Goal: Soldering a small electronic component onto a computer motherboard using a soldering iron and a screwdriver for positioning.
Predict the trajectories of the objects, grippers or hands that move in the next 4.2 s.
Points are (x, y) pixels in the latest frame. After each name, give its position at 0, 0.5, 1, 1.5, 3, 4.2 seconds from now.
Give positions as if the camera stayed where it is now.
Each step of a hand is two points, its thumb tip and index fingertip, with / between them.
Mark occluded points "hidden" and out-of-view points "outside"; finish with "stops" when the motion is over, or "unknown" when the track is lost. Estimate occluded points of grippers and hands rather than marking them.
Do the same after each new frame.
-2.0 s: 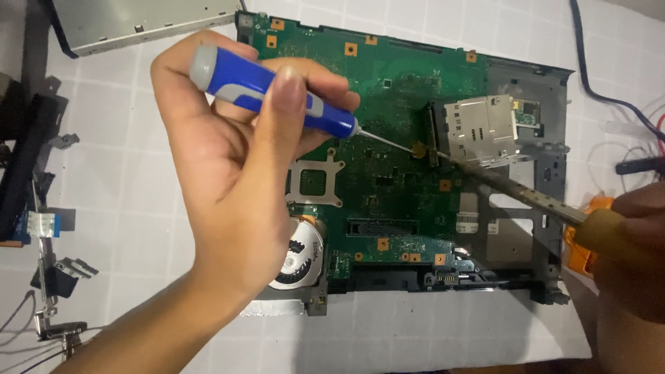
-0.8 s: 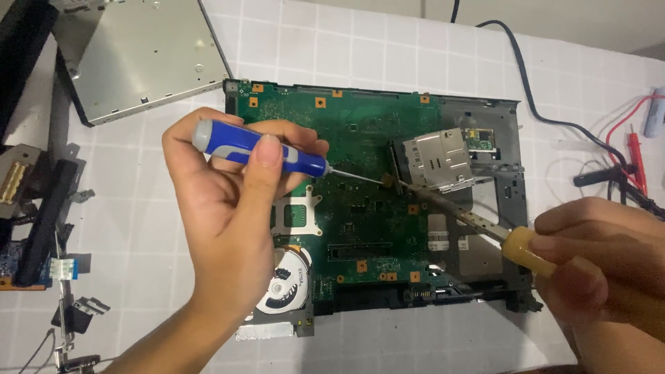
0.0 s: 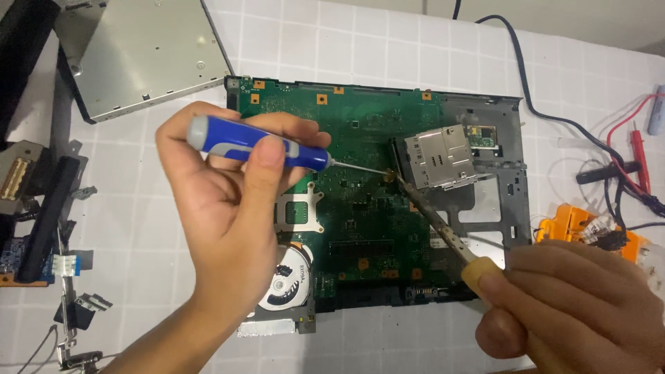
blue and grey screwdriver: (284, 152) (297, 155) stops
soldering iron with yellow handle: (478, 272) (476, 273) (480, 279) (479, 282) (503, 282) (487, 273)
left hand: (273, 144)/(239, 129) (290, 151)/(245, 132) stops
right hand: (486, 306)/(488, 273) (484, 302)/(484, 277) (481, 307)/(480, 277) (481, 320)/(482, 290) (543, 301)/(535, 284) (495, 303)/(498, 277)

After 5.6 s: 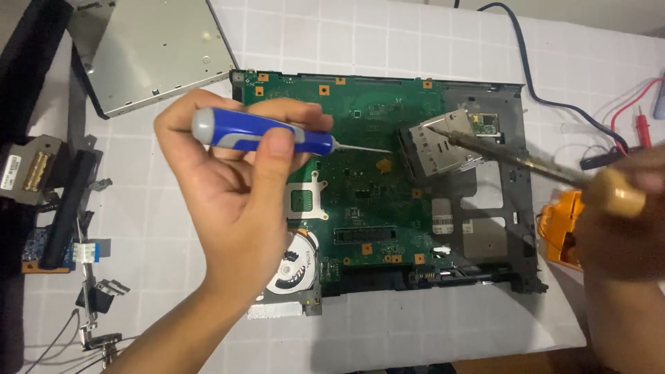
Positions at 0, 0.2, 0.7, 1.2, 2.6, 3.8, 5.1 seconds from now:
blue and grey screwdriver: (291, 138) (228, 118) (265, 120) (250, 118) (221, 121) (403, 31) (364, 177)
soldering iron with yellow handle: (601, 189) (604, 154) (619, 125) (610, 136) (604, 141) outside (662, 143)
metal card slot cage: (439, 145) (439, 145) (439, 145) (439, 145) (439, 145) (462, 141) (412, 156)
left hand: (281, 134)/(237, 120) (218, 103)/(159, 84) (246, 102)/(194, 85) (211, 101)/(179, 88) (186, 85)/(158, 40) (404, 101)/(475, 163) (404, 182)/(411, 88)
right hand: (596, 183)/(617, 188) outside/(637, 147) outside/(650, 103) outside/(648, 135) (636, 129)/(622, 130) outside (661, 194)/outside

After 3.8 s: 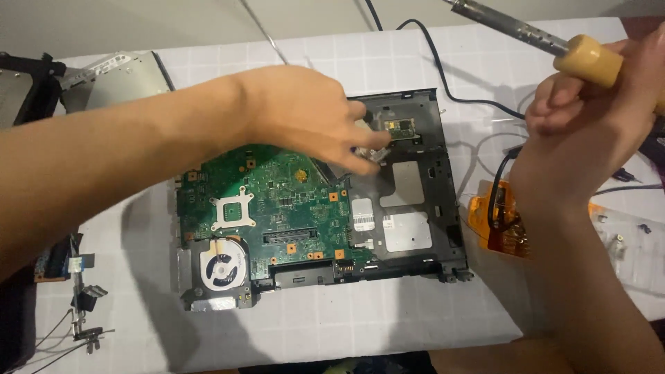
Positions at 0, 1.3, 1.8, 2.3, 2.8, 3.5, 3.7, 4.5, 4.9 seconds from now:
blue and grey screwdriver: (283, 61) (234, 180) (234, 180) (234, 179) (230, 180) stops
soldering iron with yellow handle: (577, 56) (473, 123) (456, 144) (457, 139) (482, 151) (482, 165) (485, 166) (482, 165) (480, 165)
metal card slot cage: (364, 142) (279, 160) (279, 159) (277, 155) (276, 149) (272, 144) stops
left hand: (306, 115)/(374, 160) (275, 181)/(256, 107) (274, 182)/(256, 109) (275, 183)/(258, 107) (280, 183)/(247, 111) (278, 173)/(239, 109) stops
right hand: (643, 59)/(576, 86) (482, 167)/(474, 112) (495, 134)/(468, 132) (489, 123)/(467, 129) (478, 163)/(484, 139) (484, 155)/(499, 154) (522, 133)/(529, 137) (537, 148)/(512, 146) (468, 155)/(500, 150)

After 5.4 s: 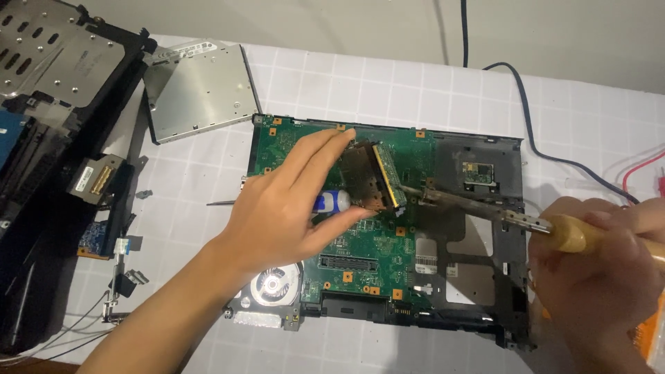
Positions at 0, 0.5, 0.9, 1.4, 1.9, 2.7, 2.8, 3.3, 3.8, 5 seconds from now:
right hand: (604, 228)/(580, 228) (611, 233)/(591, 230) (598, 223)/(573, 238) (558, 239)/(579, 210) (602, 226)/(597, 240) (622, 234)/(605, 237) (614, 226)/(600, 233) (617, 228)/(587, 235) (618, 226)/(594, 226) (547, 213)/(590, 205)

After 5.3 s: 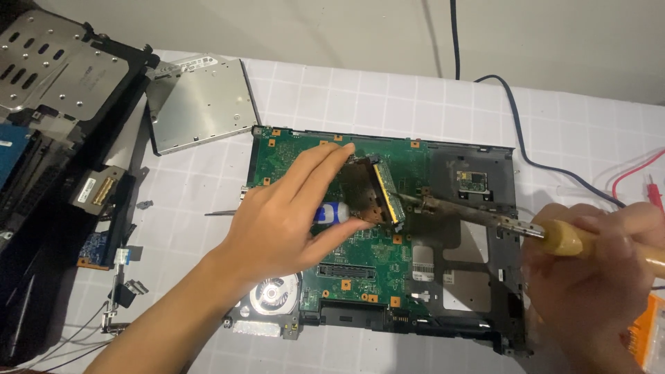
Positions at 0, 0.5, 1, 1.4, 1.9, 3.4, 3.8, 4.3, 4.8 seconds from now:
blue and grey screwdriver: (318, 214) (310, 211) (262, 201) (262, 190) (190, 193) (276, 181) (246, 169) (236, 175) (250, 183)
soldering iron with yellow handle: (552, 236) (563, 223) (574, 197) (572, 199) (549, 215) (553, 213) (550, 202) (473, 214) (472, 211)
metal card slot cage: (370, 192) (363, 187) (313, 167) (301, 156) (216, 163) hidden hidden hidden hidden
small round yellow component: hidden hidden (364, 214) (364, 214) (364, 214) (364, 214) (364, 214) (364, 214) (331, 203)
left hand: (369, 223)/(347, 151) (363, 222)/(339, 146) (326, 198)/(297, 116) (313, 195)/(290, 112) (227, 203)/(162, 238) (229, 161)/(259, 159) (188, 155)/(224, 145) (175, 159)/(216, 151) (195, 160)/(240, 160)
right hand: (604, 233)/(581, 238) (552, 232)/(591, 202) (614, 209)/(582, 193) (600, 203)/(586, 190) (607, 203)/(570, 210) (573, 215)/(565, 207) (586, 225)/(578, 195) (511, 198)/(480, 207) (509, 196)/(475, 201)

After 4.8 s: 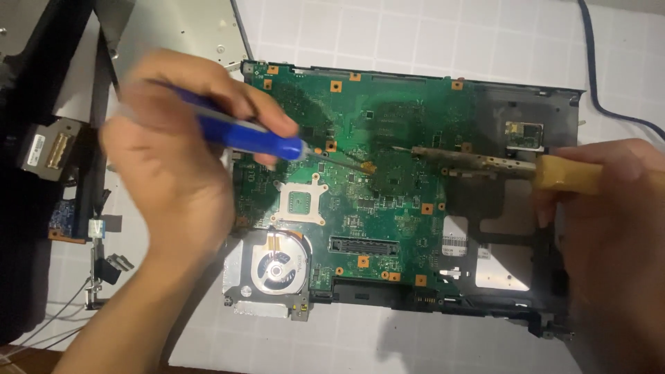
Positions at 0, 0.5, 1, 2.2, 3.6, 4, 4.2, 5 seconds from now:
blue and grey screwdriver: (249, 137) (232, 132) (236, 138) (257, 142) (261, 140) (261, 138) (261, 139) (272, 156)
soldering iron with yellow handle: (549, 172) (539, 175) (537, 175) (531, 187) (521, 190) (525, 188) (524, 189) (518, 192)
small round yellow component: (368, 166) (371, 158) (371, 158) (377, 167) (383, 167) (385, 166) stops
left hand: (148, 99)/(232, 102) (102, 87)/(217, 97) (152, 104)/(223, 108) (182, 119)/(246, 111) (195, 109)/(241, 116) (192, 111)/(241, 114) (192, 111)/(241, 114) (221, 165)/(259, 132)
right hand: (619, 154)/(551, 159) (589, 162)/(552, 171) (590, 163)/(552, 171) (586, 172)/(554, 180) (564, 176)/(540, 178) (575, 175)/(553, 180) (568, 176)/(542, 179) (554, 179)/(539, 184)

